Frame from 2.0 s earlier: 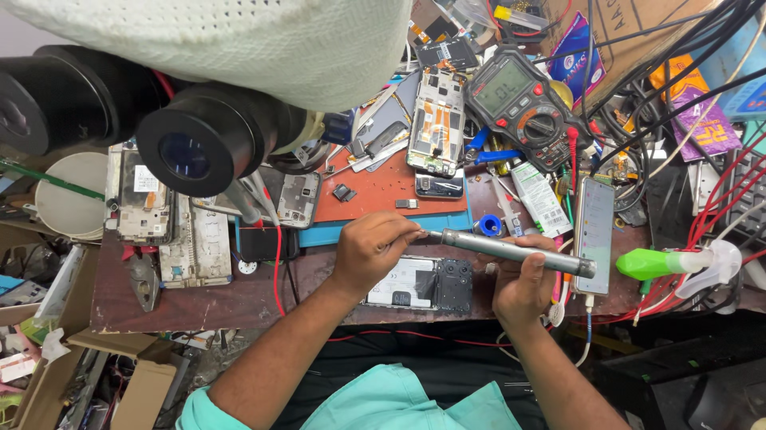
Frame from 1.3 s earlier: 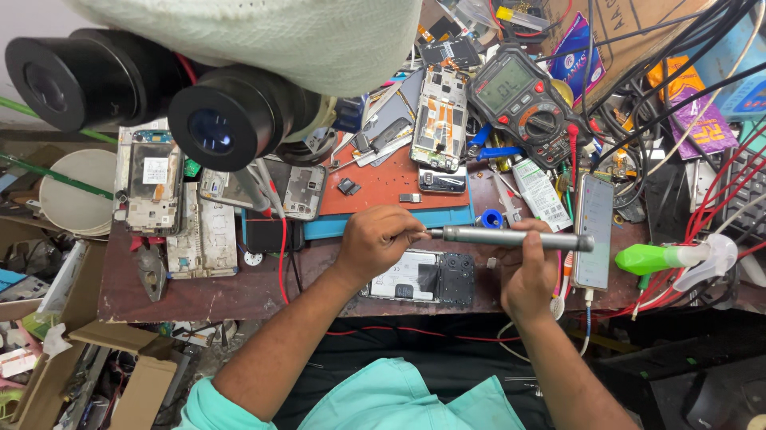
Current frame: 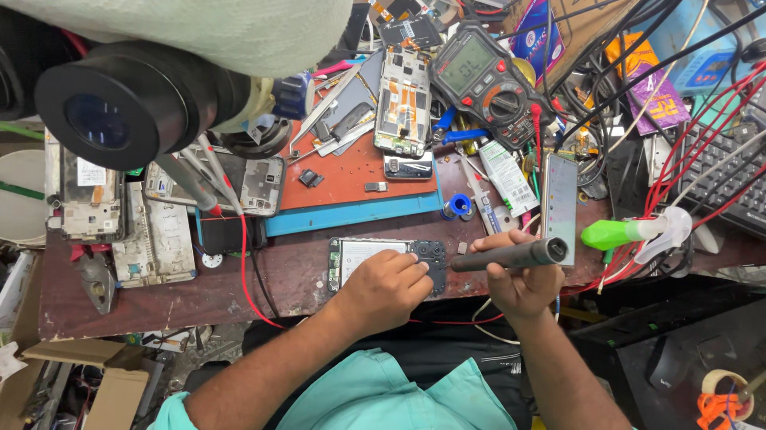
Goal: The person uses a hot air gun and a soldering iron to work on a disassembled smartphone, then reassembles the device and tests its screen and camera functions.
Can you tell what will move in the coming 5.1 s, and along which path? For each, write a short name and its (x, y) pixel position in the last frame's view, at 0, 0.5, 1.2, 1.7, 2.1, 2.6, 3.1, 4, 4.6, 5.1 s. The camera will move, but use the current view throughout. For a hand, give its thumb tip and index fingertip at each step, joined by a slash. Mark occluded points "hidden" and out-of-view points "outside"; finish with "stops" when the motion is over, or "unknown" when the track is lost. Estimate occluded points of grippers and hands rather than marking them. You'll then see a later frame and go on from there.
grey electric screwdriver: (509, 256) (551, 274) (556, 282) (506, 244) (474, 248) (503, 260) (502, 262) (471, 246) (442, 223) (441, 225)
left hand: (417, 292)/(421, 283) (438, 329)/(436, 319) (417, 293)/(426, 292) (410, 310)/(416, 292) (401, 304)/(401, 289) (405, 291)/(401, 293) (408, 296)/(404, 294) (403, 284)/(394, 297) (406, 288)/(396, 299) (402, 294)/(395, 298)
right hand: (489, 266)/(515, 226) (532, 291)/(563, 248) (551, 299)/(584, 257) (488, 257)/(521, 222) (452, 259)/(478, 220) (478, 271)/(514, 231) (477, 276)/(515, 232) (448, 261)/(478, 226) (413, 239)/(429, 206) (410, 244)/(425, 211)

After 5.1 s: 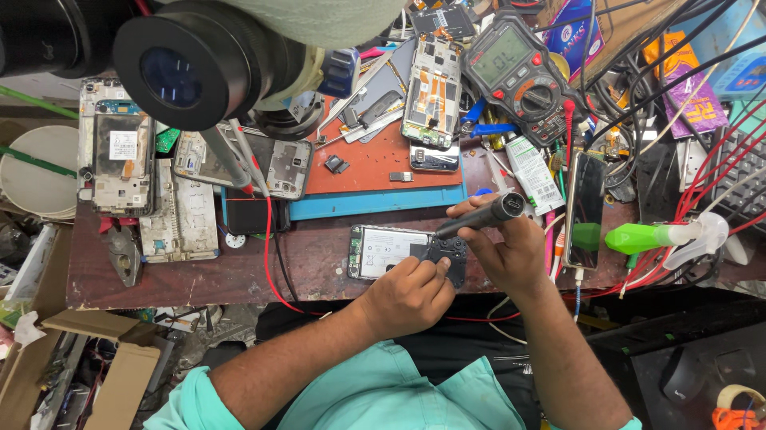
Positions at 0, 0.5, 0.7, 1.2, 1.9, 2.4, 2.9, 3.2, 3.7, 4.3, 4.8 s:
grey electric screwdriver: (481, 216) (483, 219) (486, 219) (426, 101) (414, 108) stops
left hand: (443, 279)/(436, 283) (442, 281)/(434, 284) (438, 288)/(430, 287) (432, 271)/(435, 270) (442, 253)/(437, 249) (444, 255)/(439, 251) (458, 286)/(462, 280) (463, 285)/(460, 280) (451, 283)/(458, 278) (453, 284)/(465, 283) (501, 274)/(501, 270)
right hand: (458, 232)/(475, 201) (461, 234)/(479, 206) (467, 231)/(482, 201) (410, 105)/(420, 88) (463, 282)/(469, 249) (461, 288)/(470, 249) (466, 289)/(472, 248) (480, 286)/(478, 250) (462, 282)/(456, 279) (467, 285)/(461, 286) (509, 273)/(508, 265)

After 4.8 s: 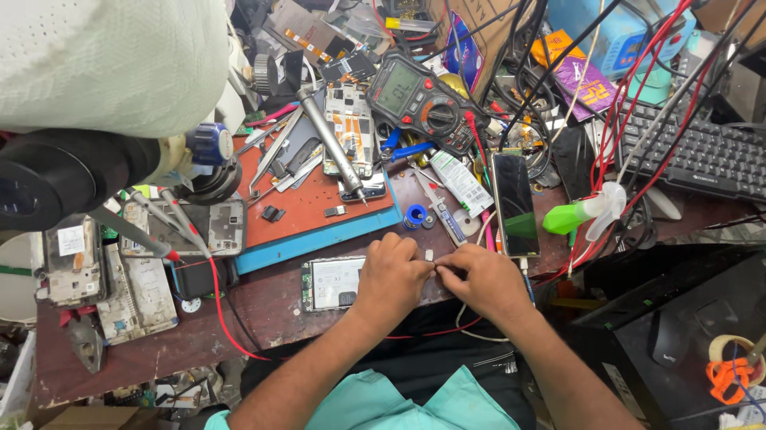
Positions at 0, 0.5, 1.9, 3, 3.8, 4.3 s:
grey electric screwdriver: (332, 143) (332, 143) (334, 146) (488, 226) (496, 210) (493, 243)
left hand: (432, 274)/(431, 269) (435, 282)/(425, 269) (355, 256)/(350, 253) (390, 269)/(386, 264) (398, 284)/(387, 253) (398, 296)/(395, 272)
right hand: (442, 272)/(441, 264) (456, 268)/(451, 258) (342, 180)/(350, 169) (439, 247)/(462, 208) (460, 235)/(468, 204) (459, 259)/(469, 225)

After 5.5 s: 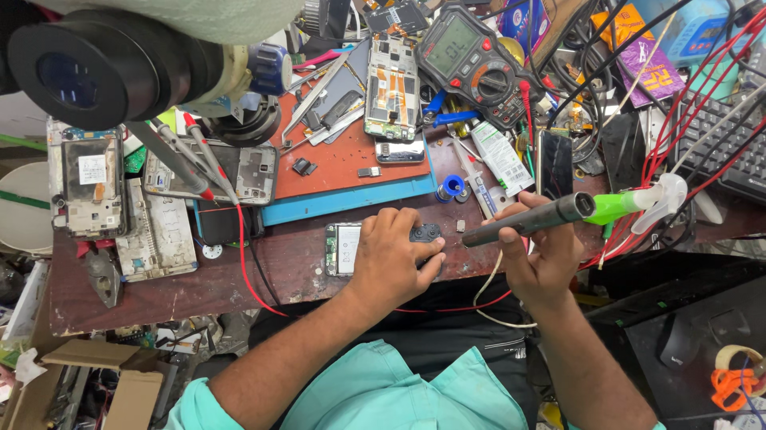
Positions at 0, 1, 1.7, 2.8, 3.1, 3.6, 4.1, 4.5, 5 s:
grey electric screwdriver: (527, 221) (510, 229) (544, 219) (548, 199) (486, 198) (507, 233) (501, 244) (508, 224) (505, 221)
black smartphone with exposed battery: (383, 250) (383, 250) (384, 251) (391, 232) (417, 245) (432, 259) (434, 264) (444, 240) (441, 243)
left hand: (440, 261)/(440, 246) (442, 262)/(439, 228) (449, 279)/(431, 255) (435, 215)/(401, 170) (427, 198)/(417, 179) (443, 251)/(442, 231) (449, 256)/(435, 244) (457, 237)/(443, 210) (439, 225)/(440, 207)
right hand: (504, 230)/(524, 196) (486, 235)/(506, 203) (522, 229)/(548, 194) (555, 177)/(553, 151) (450, 210)/(464, 176) (477, 245)/(468, 229) (468, 254)/(466, 239) (481, 222)/(469, 214) (478, 220)/(465, 212)

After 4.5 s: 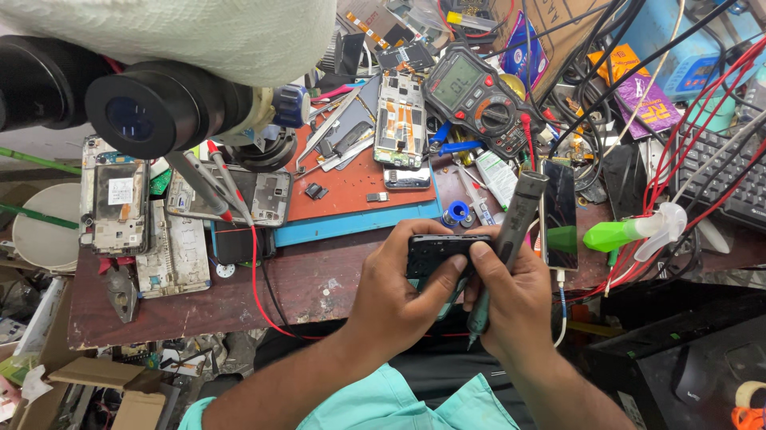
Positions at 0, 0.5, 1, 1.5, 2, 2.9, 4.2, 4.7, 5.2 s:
grey electric screwdriver: (507, 251) (504, 248) (506, 248) (506, 245) (505, 251) (631, 233) (557, 327) (556, 330) (561, 334)
black smartphone with exposed battery: (445, 265) (442, 268) (444, 268) (446, 270) (443, 274) (429, 290) (431, 278) (430, 280) (436, 283)
left hand: (456, 262)/(443, 235) (438, 250)/(440, 233) (438, 256)/(446, 230) (427, 248)/(449, 233) (424, 249)/(443, 234) (414, 226)/(440, 223) (417, 235)/(438, 230) stops
right hand: (481, 248)/(469, 240) (478, 246)/(466, 238) (474, 245)/(473, 234) (478, 243)/(474, 233) (477, 247)/(470, 238) (676, 244)/(676, 210) (547, 359)/(632, 330) (550, 358)/(624, 324) (571, 368)/(640, 329)

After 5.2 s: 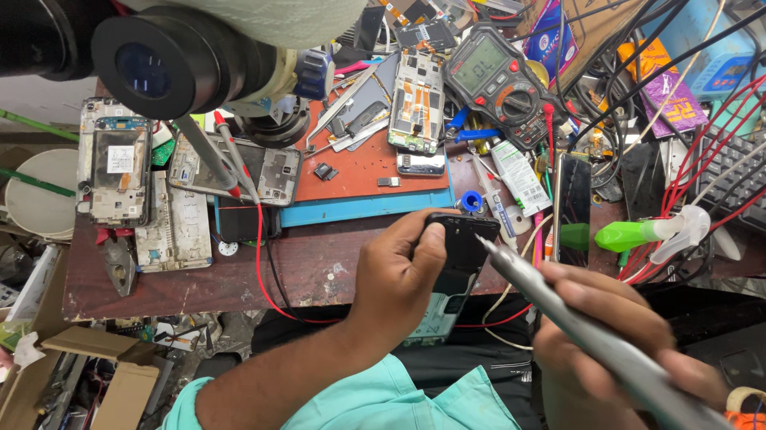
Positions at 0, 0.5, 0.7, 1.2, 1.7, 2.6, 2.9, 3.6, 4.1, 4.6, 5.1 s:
grey electric screwdriver: (586, 334) (528, 241) (547, 240) (551, 252) (570, 278) (590, 292) (622, 348) (548, 287) (510, 294) (502, 293) (504, 288)
black smartphone with exposed battery: (451, 275) (449, 290) (457, 294) (458, 320) (455, 329) (457, 334) (461, 360) (447, 284) (440, 272) stops
left hand: (439, 228)/(457, 224) (429, 231)/(463, 223) (436, 242)/(472, 227) (467, 307)/(471, 228) (457, 306)/(473, 233) (460, 312)/(474, 242) (459, 341)/(486, 266) (453, 284)/(459, 245) (453, 276)/(457, 249) (450, 270)/(450, 251) (447, 270)/(443, 252)
right hand: (596, 370)/(672, 335) (496, 245)/(489, 235) (509, 252)/(503, 243) (519, 266)/(507, 256) (532, 310)/(505, 269) (533, 310)/(517, 293) (534, 381)/(511, 332) (492, 289)/(494, 271) (471, 289)/(477, 264) (466, 287)/(471, 261) (465, 287)/(469, 264)

